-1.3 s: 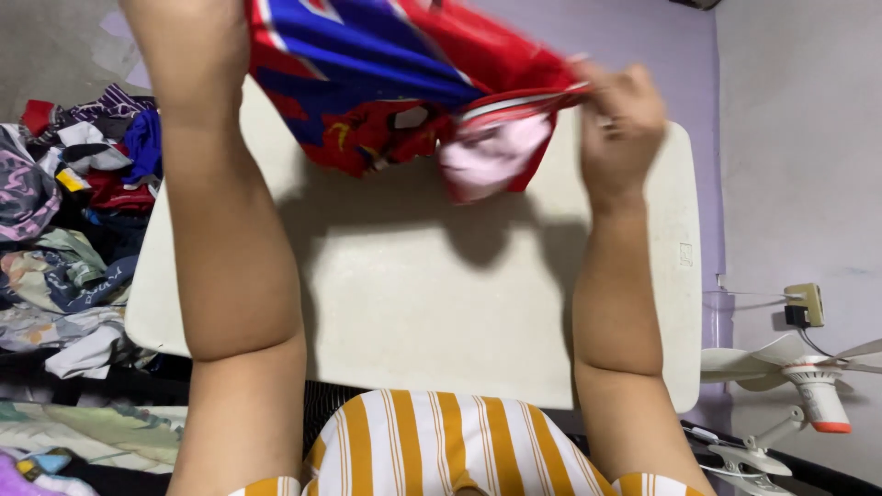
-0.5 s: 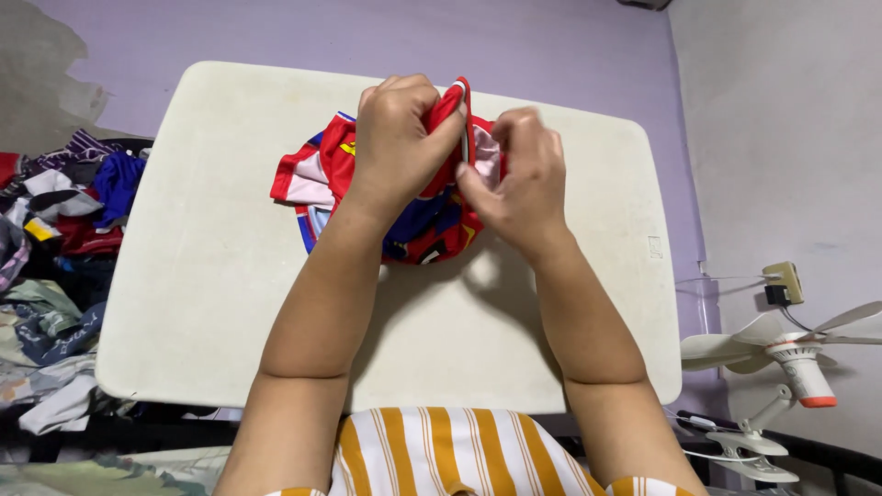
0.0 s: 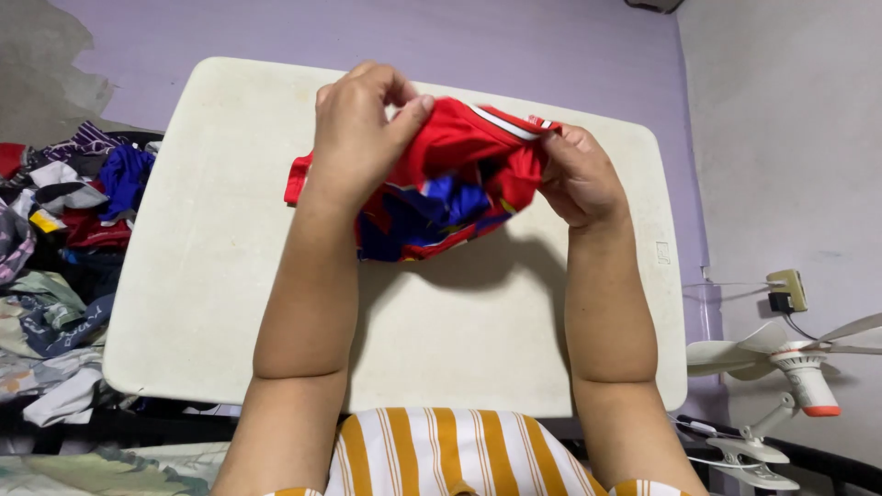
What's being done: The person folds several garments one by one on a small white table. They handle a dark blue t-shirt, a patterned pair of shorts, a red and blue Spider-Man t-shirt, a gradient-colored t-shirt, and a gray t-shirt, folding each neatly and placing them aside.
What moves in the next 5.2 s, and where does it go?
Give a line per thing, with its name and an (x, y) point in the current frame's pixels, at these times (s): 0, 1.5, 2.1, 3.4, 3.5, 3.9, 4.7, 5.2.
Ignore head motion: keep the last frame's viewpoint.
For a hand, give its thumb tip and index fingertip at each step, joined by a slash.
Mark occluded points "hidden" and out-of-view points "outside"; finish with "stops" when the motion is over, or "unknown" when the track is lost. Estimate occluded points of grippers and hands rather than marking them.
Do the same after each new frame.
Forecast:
red and blue Spider-Man t-shirt: (434, 179) (470, 203) (455, 207) (451, 197) (449, 204) (447, 222) (415, 211) (435, 224)
left hand: (433, 105)/(406, 109) (477, 180)/(459, 156) (462, 115)/(478, 141) (450, 105)/(456, 129) (459, 110)/(467, 134) (461, 110)/(452, 125) (483, 264)/(482, 253) (444, 104)/(443, 113)
right hand: (539, 139)/(519, 142) (565, 115)/(534, 95) (499, 162)/(504, 138) (515, 151)/(524, 122) (498, 170)/(502, 139) (567, 131)/(553, 156) (539, 147)/(541, 145) (453, 183)/(443, 166)

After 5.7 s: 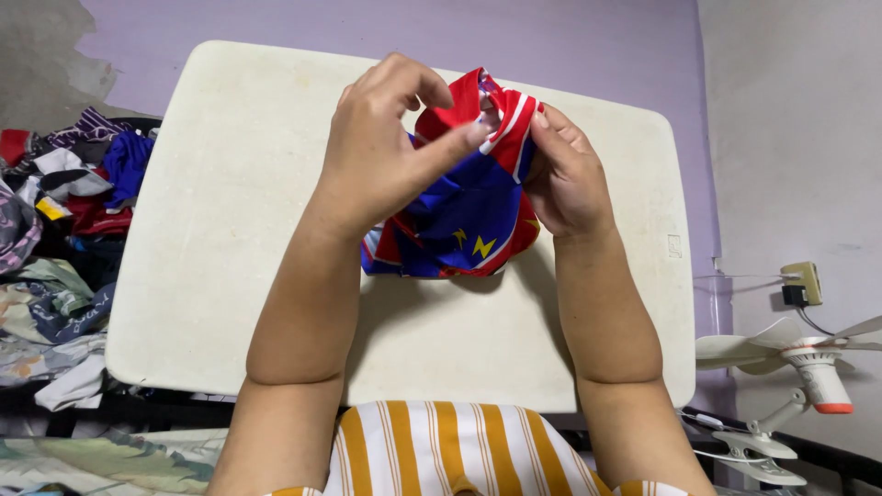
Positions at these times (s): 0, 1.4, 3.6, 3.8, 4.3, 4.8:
red and blue Spider-Man t-shirt: (462, 190) (485, 165) (468, 172) (424, 185) (432, 172) (434, 153)
left hand: (472, 111)/(440, 105) (450, 134)/(460, 79) (371, 153)/(349, 98) (318, 217)/(299, 180) (356, 120)/(322, 71) (319, 64)/(299, 58)
right hand: (542, 113)/(503, 107) (608, 105)/(590, 87) (526, 18)/(535, 14) (479, 118)/(482, 80) (559, 130)/(572, 132) (603, 103)/(608, 101)

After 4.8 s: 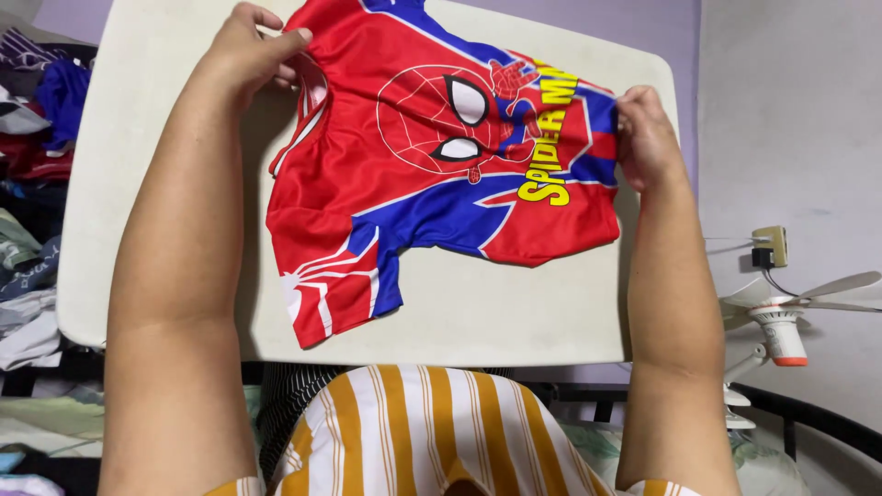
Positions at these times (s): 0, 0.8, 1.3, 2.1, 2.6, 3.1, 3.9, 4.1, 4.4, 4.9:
red and blue Spider-Man t-shirt: (434, 149) (438, 156) (424, 156) (437, 133) (407, 117) (432, 150) (421, 135) (421, 135) (417, 140) (427, 153)
left hand: (304, 37)/(279, 27) (313, 132)/(282, 130) (267, 164)/(250, 128) (271, 158)/(270, 154) outside (342, 27)/outside (443, 249)/(448, 195) (422, 271)/(420, 221) (399, 273)/(398, 238) (354, 282)/(371, 257)
right hand: (622, 105)/(628, 103) (607, 148)/(647, 102) (592, 228)/(593, 162) (604, 194)/(596, 180) (771, 190)/(758, 110) (595, 128)/(592, 110) (565, 160)/(578, 146) (567, 179)/(566, 141) (579, 166)/(571, 150) (617, 265)/(605, 235)

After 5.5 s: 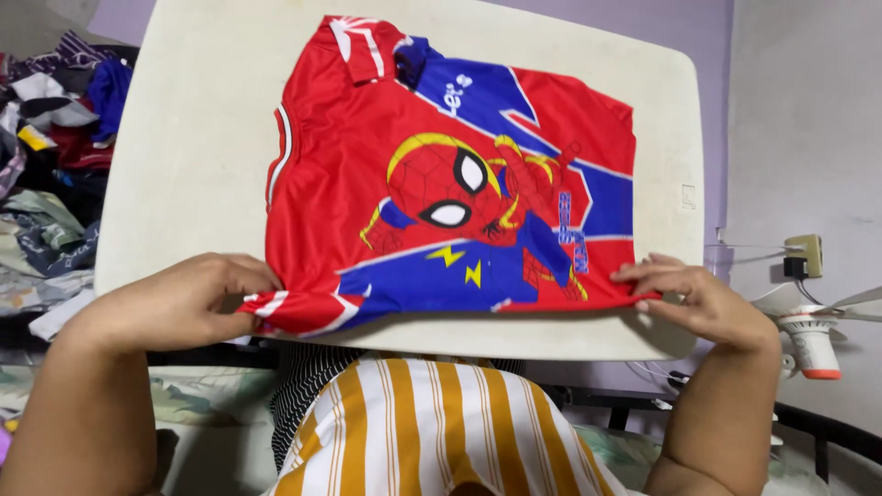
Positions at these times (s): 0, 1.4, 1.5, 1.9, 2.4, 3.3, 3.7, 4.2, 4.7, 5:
red and blue Spider-Man t-shirt: (448, 190) (431, 201) (434, 201) (433, 193) (440, 194) (453, 176) (476, 184) (462, 175) (443, 176) (437, 178)
left hand: (245, 318)/(264, 306) (334, 124)/(336, 71) (359, 117)/(369, 62) (345, 42)/(352, 42) (372, 118)/(375, 79) (323, 133)/(316, 104) (339, 124)/(333, 113) (322, 116)/(326, 92) (302, 203)/(303, 203) (332, 222)/(318, 185)
right hand: (642, 309)/(635, 310) (604, 169)/(600, 150) (612, 168)/(610, 158) (637, 119)/(640, 116) (573, 188)/(563, 176) (435, 158)/(425, 144) (395, 168)/(395, 139) (413, 140)/(422, 128) (403, 238)/(381, 226) (382, 251)/(351, 208)

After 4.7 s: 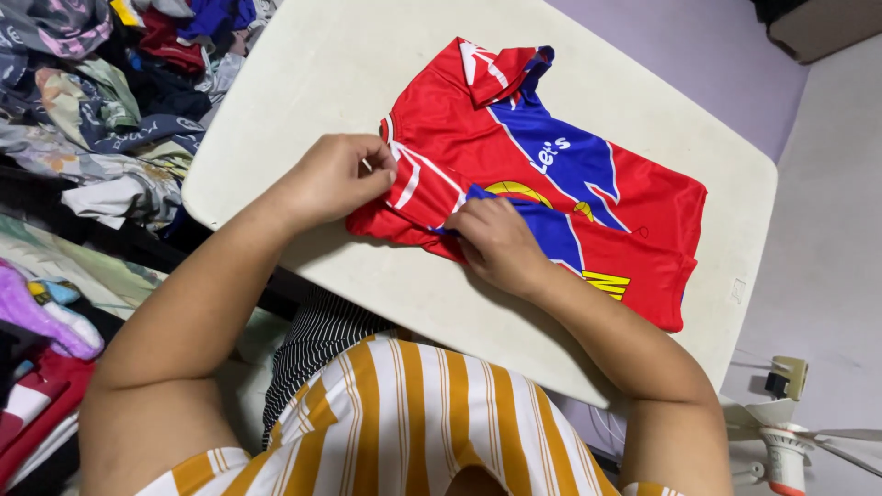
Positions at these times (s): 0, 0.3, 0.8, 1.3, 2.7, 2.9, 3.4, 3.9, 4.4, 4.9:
red and blue Spider-Man t-shirt: (531, 196) (526, 196) (537, 201) (529, 197) (525, 227) (531, 230) (517, 232) (519, 233) (520, 227) (512, 221)
left hand: (389, 179)/(388, 179) (408, 206)/(407, 166) (444, 191)/(433, 140) (462, 69)/(464, 53) (391, 210)/(392, 193) (393, 211)/(396, 197) (424, 135)/(418, 122) (414, 142)/(429, 128) (472, 211)/(484, 153) (491, 237)/(502, 169)
right hand: (466, 241)/(452, 224) (446, 248)/(435, 198) (516, 205)/(527, 154) (680, 187)/(683, 177) (499, 251)/(492, 218) (459, 244)/(431, 223) (486, 190)/(492, 163) (481, 180)/(492, 180) (549, 198)/(560, 175) (649, 260)/(681, 269)

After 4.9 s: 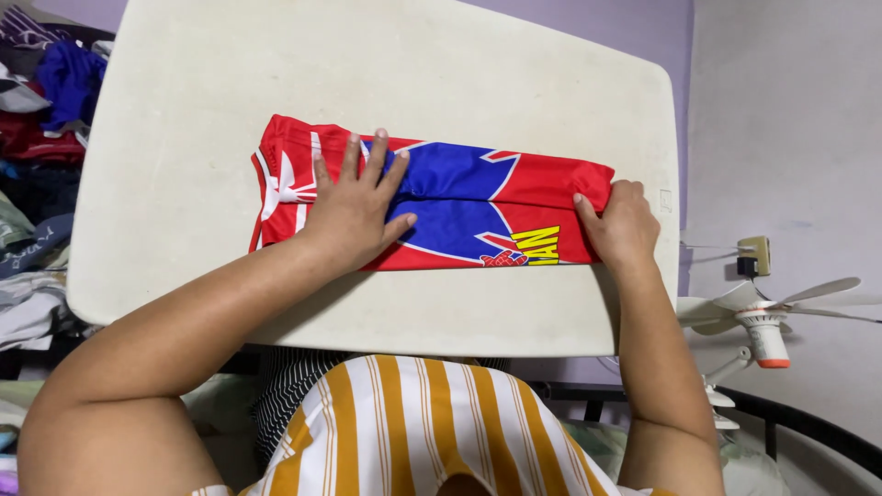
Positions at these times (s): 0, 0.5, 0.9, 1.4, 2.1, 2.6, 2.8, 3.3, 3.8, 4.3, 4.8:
red and blue Spider-Man t-shirt: (434, 201) (440, 196) (403, 194) (402, 192) (345, 191) (357, 190) (344, 181) (40, 231) (74, 297) outside outside
left hand: (414, 224)/(402, 154) (428, 231)/(423, 169) (427, 231)/(421, 171) (426, 233)/(419, 169) (300, 182)/(276, 143) (327, 161)/(317, 151) (302, 152)/(298, 142) (33, 243)/(111, 220) (5, 306)/(36, 285) outside outside
right hand: (578, 198)/(610, 196) (571, 166)/(591, 122) (485, 202)/(487, 159) (512, 193)/(524, 142) (363, 197)/(358, 141) (384, 177)/(383, 155) (366, 168)/(362, 146) (108, 280)/(35, 295) (39, 249)/(38, 246) outside outside

